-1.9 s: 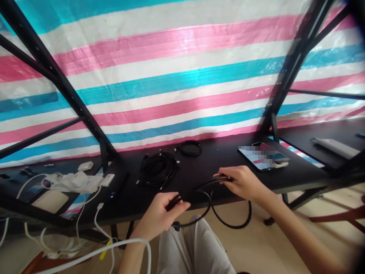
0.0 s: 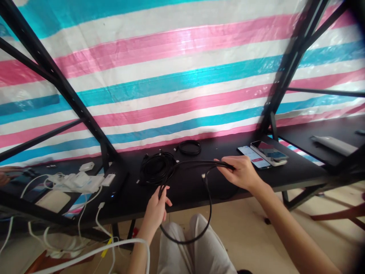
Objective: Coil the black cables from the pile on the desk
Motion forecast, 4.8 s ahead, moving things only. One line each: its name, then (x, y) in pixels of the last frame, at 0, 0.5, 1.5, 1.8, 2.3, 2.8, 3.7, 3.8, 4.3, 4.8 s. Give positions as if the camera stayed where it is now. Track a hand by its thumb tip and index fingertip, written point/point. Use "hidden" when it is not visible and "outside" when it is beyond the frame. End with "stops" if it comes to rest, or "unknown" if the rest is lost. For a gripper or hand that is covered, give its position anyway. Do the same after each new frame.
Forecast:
thick black cable: (197, 190) (197, 186) (186, 181) (188, 172) (188, 178) (195, 184) (193, 179) (195, 177) (196, 180) (194, 185)
left hand: (167, 186)/(170, 189) (182, 187)/(184, 179) (179, 169)/(183, 165) (172, 166)/(173, 165) (177, 172)/(179, 171) (181, 180)/(180, 178) (159, 169)/(164, 165) (155, 169)/(161, 165) (182, 171)/(178, 164) (187, 168)/(185, 175)
right hand: (217, 163)/(233, 174) (226, 175)/(225, 185) (193, 166)/(200, 174) (200, 151)/(210, 164) (189, 165)/(194, 165) (197, 171)/(196, 164) (199, 155)/(193, 160) (203, 150)/(198, 155) (198, 157)/(191, 162) (188, 183)/(184, 147)

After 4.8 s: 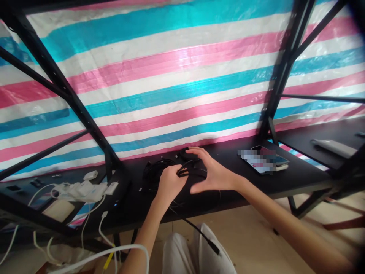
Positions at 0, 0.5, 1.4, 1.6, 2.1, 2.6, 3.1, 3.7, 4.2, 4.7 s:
thick black cable: (194, 190) (187, 182) (187, 169) (189, 164) (192, 174) (194, 177) (189, 175) (193, 186) (195, 172) (199, 188)
left hand: (187, 174)/(186, 181) (173, 169)/(166, 181) (176, 151)/(167, 169) (170, 156)/(171, 170) (182, 161)/(179, 176) (182, 166)/(183, 180) (181, 164)/(175, 179) (178, 182)/(159, 175) (167, 191)/(165, 191) (166, 176)/(176, 178)
right hand: (188, 189)/(184, 155) (193, 160)/(194, 166) (192, 149)/(208, 161) (203, 148)/(212, 163) (195, 168)/(199, 169) (196, 167)/(204, 173) (197, 169)/(205, 174) (196, 166)/(203, 170) (210, 147)/(213, 162) (195, 169)/(208, 177)

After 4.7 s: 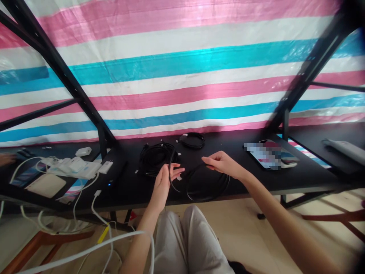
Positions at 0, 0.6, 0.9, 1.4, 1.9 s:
thick black cable: (204, 181) (201, 176) (201, 182) (195, 174) (197, 173)
left hand: (167, 164)/(177, 166) (177, 167)/(183, 163) (193, 179)/(192, 173) (178, 171)/(179, 177) (174, 158)/(173, 175)
right hand: (201, 159)/(216, 170) (193, 162)/(202, 172) (191, 168)/(195, 174) (202, 155)/(195, 161) (198, 151)/(193, 155)

